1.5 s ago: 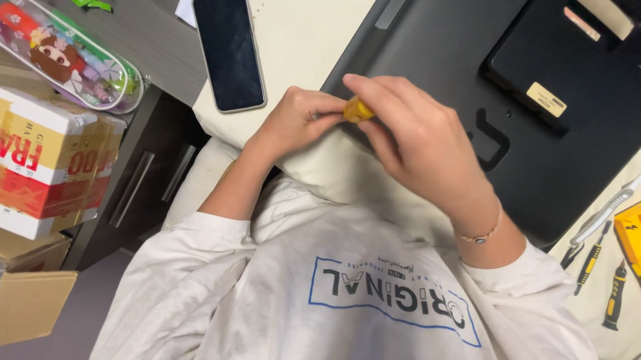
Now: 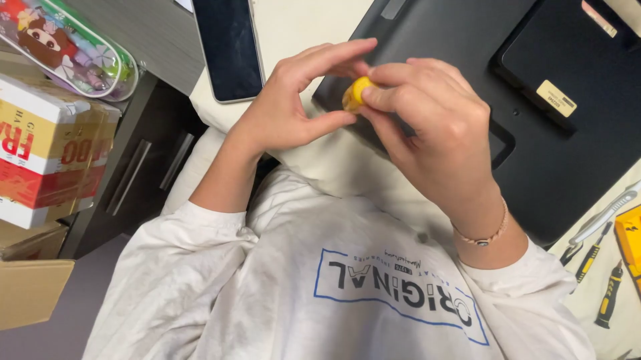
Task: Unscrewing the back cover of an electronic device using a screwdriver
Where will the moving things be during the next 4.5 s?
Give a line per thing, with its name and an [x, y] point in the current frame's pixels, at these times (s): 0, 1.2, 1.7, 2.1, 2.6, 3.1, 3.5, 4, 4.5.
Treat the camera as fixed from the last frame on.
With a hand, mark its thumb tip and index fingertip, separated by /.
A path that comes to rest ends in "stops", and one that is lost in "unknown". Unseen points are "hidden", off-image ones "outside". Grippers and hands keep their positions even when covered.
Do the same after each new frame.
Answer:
yellow-handled screwdriver: [358, 94] [363, 101] [365, 103] [362, 98] [357, 97] [361, 97] [363, 97] [370, 94] [369, 103]
left hand: [361, 117]/[371, 44] [374, 117]/[370, 95] [364, 116]/[380, 88] [355, 111]/[374, 79] [348, 111]/[377, 78] [350, 115]/[380, 76] [364, 114]/[376, 85] [371, 117]/[384, 79] [365, 112]/[367, 94]
right hand: [362, 96]/[372, 99] [348, 101]/[373, 101] [354, 108]/[376, 109] [375, 98]/[380, 110] [377, 100]/[368, 100] [374, 94]/[372, 101] [366, 98]/[370, 106] [368, 97]/[377, 97] [365, 105]/[376, 112]

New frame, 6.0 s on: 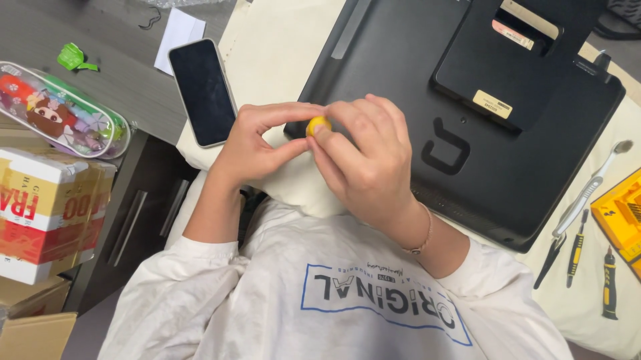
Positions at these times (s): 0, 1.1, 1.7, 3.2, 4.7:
yellow-handled screwdriver: [317, 127] [301, 140] [307, 134] stops
left hand: [315, 139]/[324, 116] [306, 149]/[315, 126] [310, 148]/[311, 119] [304, 151]/[327, 113] [309, 147]/[325, 123]
right hand: [317, 129]/[322, 133] [310, 147]/[304, 147] [312, 141]/[308, 141] [310, 133]/[309, 142] [304, 140]/[308, 147]

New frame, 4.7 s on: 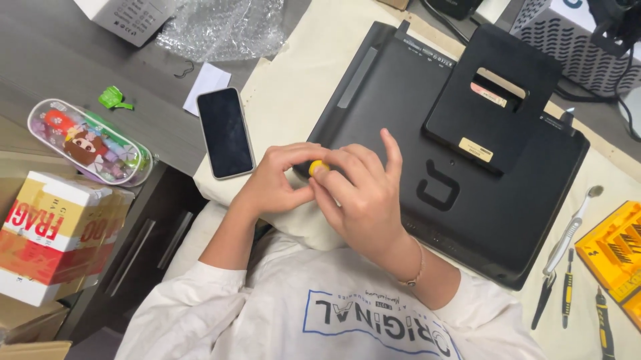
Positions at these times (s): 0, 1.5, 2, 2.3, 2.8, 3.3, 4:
yellow-handled screwdriver: [317, 168] [327, 156] [312, 160] [316, 160] [341, 159] [360, 161] [333, 160]
left hand: [318, 180]/[333, 159] [331, 173]/[322, 155] [316, 176]/[322, 173] [320, 174]/[324, 171] [330, 177]/[335, 162] [299, 174]/[301, 161] [297, 171]/[301, 159]
right hand: [317, 172]/[320, 179] [319, 165]/[328, 163] [317, 175]/[307, 160] [322, 169]/[312, 155] [340, 169]/[350, 142] [367, 163]/[390, 150] [338, 167]/[347, 152]

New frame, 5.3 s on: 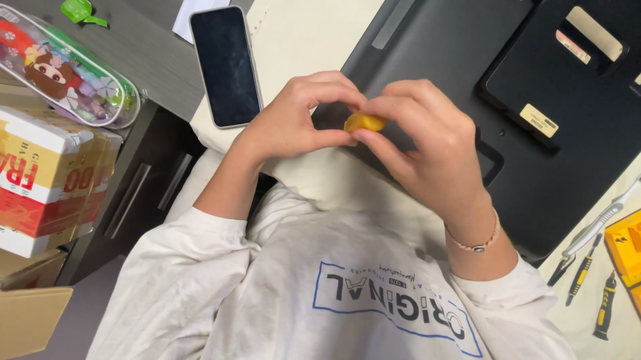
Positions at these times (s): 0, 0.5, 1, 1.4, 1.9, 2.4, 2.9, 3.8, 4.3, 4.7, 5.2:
yellow-handled screwdriver: [363, 123] [356, 126] [352, 128] [352, 129] [353, 134] [355, 127] [354, 131] [365, 115] stops
left hand: [362, 139]/[367, 111] [346, 143]/[368, 105] [345, 139]/[365, 116] [343, 137]/[368, 120] [349, 142]/[364, 132] [341, 138]/[356, 117] [345, 139]/[358, 129] [352, 135]/[361, 119] stops
right hand: [355, 124]/[366, 110] [371, 130]/[360, 110] [376, 129]/[341, 110] [377, 131]/[343, 111] [377, 134]/[339, 115] [377, 138]/[352, 119] [370, 140]/[339, 117] [363, 126]/[362, 107] [365, 131]/[360, 110] stops

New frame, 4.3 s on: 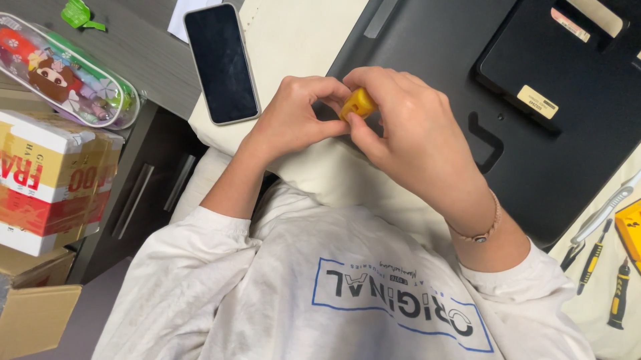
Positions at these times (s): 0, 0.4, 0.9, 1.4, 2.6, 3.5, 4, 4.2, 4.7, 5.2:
left hand: [346, 126]/[356, 109] [345, 126]/[355, 107] [346, 127]/[354, 108] [349, 130]/[354, 112] [349, 123]/[346, 116] [348, 123]/[344, 123] [344, 127]/[351, 107] [359, 129]/[357, 110] stops
right hand: [355, 118]/[349, 96] [357, 117]/[351, 95] [356, 120]/[348, 98] [361, 123]/[349, 100] [337, 111]/[345, 98] [343, 114]/[349, 96] [349, 118]/[347, 99] [351, 111]/[359, 100] [356, 110]/[343, 93] [359, 112]/[345, 92]

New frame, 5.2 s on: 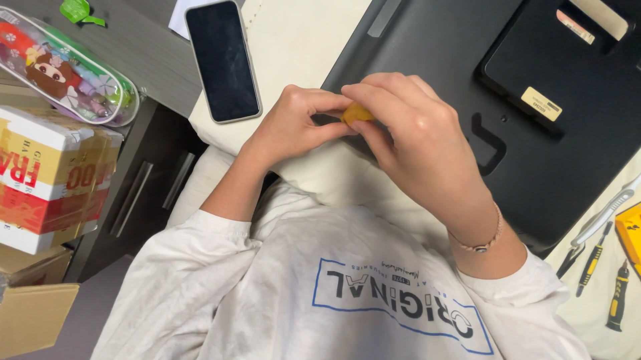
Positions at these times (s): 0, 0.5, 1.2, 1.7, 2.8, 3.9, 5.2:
yellow-handled screwdriver: [356, 114] [351, 118] [353, 120] [356, 110] [363, 107] [458, 74] [372, 110]
left hand: [353, 128]/[359, 112] [355, 128]/[355, 116] [347, 129]/[359, 118] [347, 128]/[360, 115] [347, 126]/[366, 110] [324, 105]/[330, 95] [309, 117]/[328, 112]
right hand: [363, 112]/[349, 92] [357, 110]/[341, 100] [387, 124]/[332, 106] [371, 120]/[348, 87] [345, 119]/[350, 64] [449, 67]/[491, 23] [366, 114]/[381, 92]

